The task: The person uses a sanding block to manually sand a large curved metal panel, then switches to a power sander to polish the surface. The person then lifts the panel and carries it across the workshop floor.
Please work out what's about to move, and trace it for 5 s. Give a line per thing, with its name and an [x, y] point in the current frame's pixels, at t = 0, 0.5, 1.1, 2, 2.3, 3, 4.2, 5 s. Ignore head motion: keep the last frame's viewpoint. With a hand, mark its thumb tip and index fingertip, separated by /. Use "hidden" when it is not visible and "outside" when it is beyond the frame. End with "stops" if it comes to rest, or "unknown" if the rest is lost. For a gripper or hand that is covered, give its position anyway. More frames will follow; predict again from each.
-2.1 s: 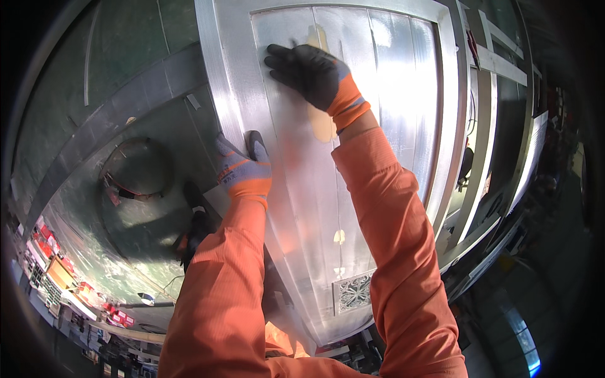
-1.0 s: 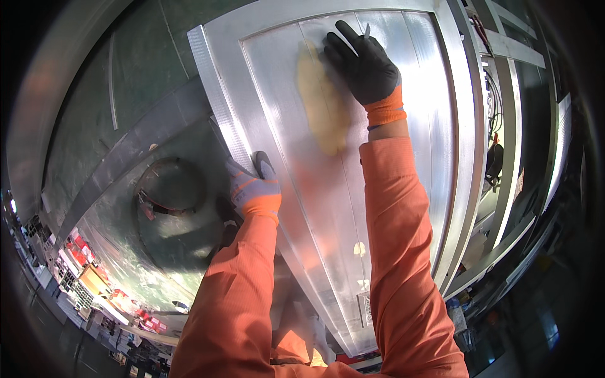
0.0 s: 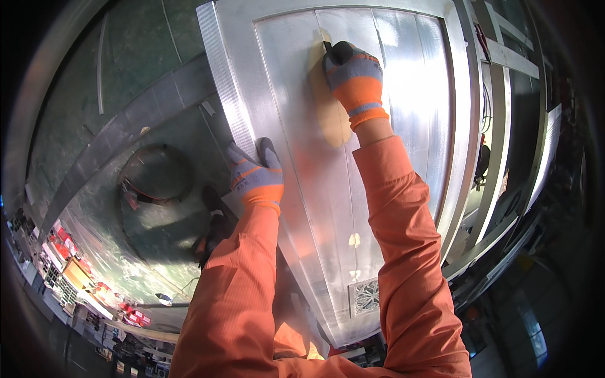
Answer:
small folded sandpaper piece: [327, 47] [328, 47] [331, 38] [327, 32] [339, 56] [415, 80] hidden hidden
left hand: [265, 143]/[228, 144] [267, 147]/[229, 142] [267, 143]/[228, 141] [270, 147]/[231, 141] [267, 146]/[228, 142] [253, 183]/[228, 164] [256, 145]/[220, 144] [260, 136]/[222, 134]
right hand: [328, 54]/[334, 58] [331, 48]/[336, 49] [334, 41]/[337, 45] [330, 36]/[335, 37] [345, 56]/[351, 62] [410, 87]/[404, 78] [338, 26]/[330, 21] [403, 167]/[388, 166]

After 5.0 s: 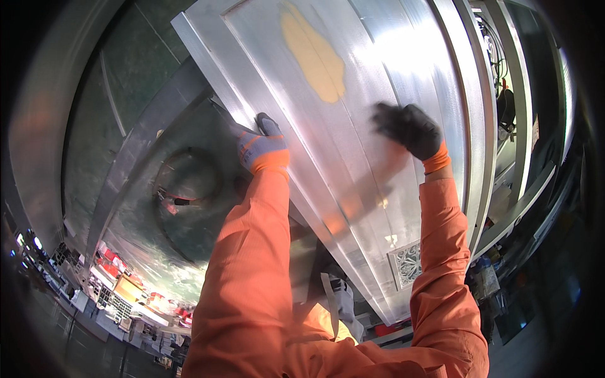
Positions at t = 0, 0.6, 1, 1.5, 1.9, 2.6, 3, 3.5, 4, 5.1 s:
small folded sandpaper piece: hidden [356, 289] [361, 298] [359, 329] hidden hidden hidden hidden hidden hidden
flat black sanding strip: [222, 112] hidden hidden hidden hidden [345, 323] stops
left hand: [262, 112]/[230, 120] [244, 95]/[227, 109] [352, 299]/[350, 289] [358, 330]/[355, 328] [318, 317]/[313, 317] [269, 316]/[261, 311] [308, 340]/[304, 334] [285, 340]/[277, 334] [305, 291]/[298, 289] [320, 212]/[292, 208]
right hand: [411, 110]/[395, 113] [360, 294]/[354, 292] [364, 305]/[361, 303] [361, 333]/[360, 328] [346, 334]/[348, 330] [337, 313]/[336, 311] [339, 305]/[339, 302] [365, 289]/[366, 285] [373, 300]/[374, 297] [411, 320]/[410, 314]

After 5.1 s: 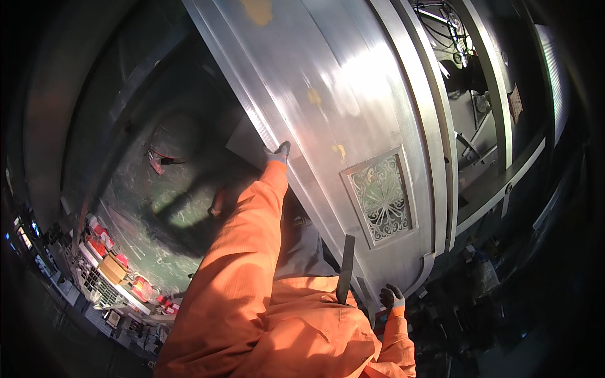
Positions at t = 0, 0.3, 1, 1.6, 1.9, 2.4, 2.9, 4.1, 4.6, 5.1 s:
left hand: [282, 147]/[258, 145] [297, 149]/[279, 140] [298, 144]/[280, 137] [267, 145]/[247, 136] [386, 158]/[377, 138] [339, 244]/[338, 225] [294, 275]/[296, 264] [276, 296]/[286, 293] [285, 285]/[291, 285] [280, 294]/[283, 294]
right hand: [387, 290]/[387, 284] [405, 286]/[404, 279] [403, 268]/[402, 262] [291, 307]/[291, 303] [221, 260]/[219, 257] [211, 259]/[213, 257] [231, 283]/[232, 279] [229, 308]/[230, 308] [233, 315]/[231, 313] [230, 311]/[230, 310]

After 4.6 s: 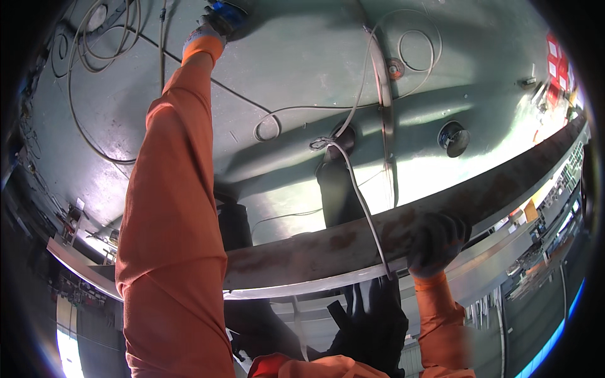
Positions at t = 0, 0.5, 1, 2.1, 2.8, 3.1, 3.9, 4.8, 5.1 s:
blue power sander with yellow pad: [225, 16] [210, 99] outside outside [122, 303] [123, 293] [122, 292] [189, 320] [205, 323]
left hand: [224, 29]/[208, 22] [199, 121]/[194, 98] outside [359, 319]/[362, 312] [274, 346]/[278, 340] [284, 350]/[289, 344] [267, 349]/[272, 344] [298, 342]/[300, 338] [304, 337]/[304, 332]
right hand: [418, 235]/[424, 221] [421, 219]/[423, 210] outside outside [120, 296]/[115, 295] [121, 288]/[118, 286] [122, 287]/[119, 286] [187, 313]/[185, 313] [204, 317]/[203, 316]

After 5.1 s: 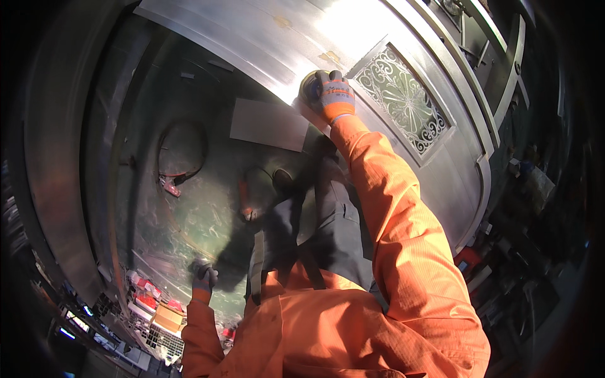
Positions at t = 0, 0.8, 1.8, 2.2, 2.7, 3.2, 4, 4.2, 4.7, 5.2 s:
blue power sander with yellow pad: [316, 90] [308, 42] [254, 9] [259, 16] [259, 5] outside outside outside outside outside
left hand: [207, 268]/[209, 264] [181, 103]/[184, 103] [183, 28]/[182, 45] [184, 30]/[183, 46] [186, 29]/[182, 45] [192, 33]/[187, 49] [185, 36]/[176, 55] [185, 38]/[177, 57] [175, 44]/[174, 59] [149, 43]/[155, 52]
right hand: [318, 94]/[319, 75] [307, 47]/[316, 33] [257, 16]/[256, 5] [261, 22]/[261, 8] [262, 14]/outside outside outside outside outside outside

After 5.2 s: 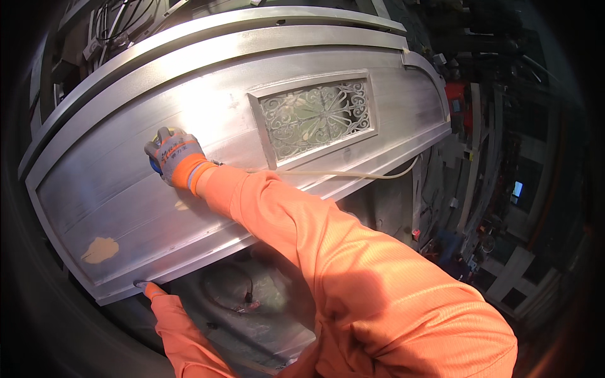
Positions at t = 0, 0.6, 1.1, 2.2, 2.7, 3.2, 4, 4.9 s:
blue power sander with yellow pad: [164, 154] [373, 131] [402, 115] [436, 142] [412, 249] [427, 258] [424, 223] [429, 225]
left hand: [131, 276]/[140, 271] [262, 284]/[262, 282] [247, 289]/[245, 290] [230, 278]/[229, 276] [245, 286]/[242, 281] [236, 288]/[232, 281] [353, 296]/[346, 292] [316, 270]/[304, 265]
right hand: [170, 166]/[159, 145] [361, 139]/[372, 122] [392, 121]/[404, 110] [421, 149]/[434, 143] [399, 256]/[409, 239] [419, 266]/[424, 254] [417, 233]/[419, 220] [398, 190]/[395, 187]

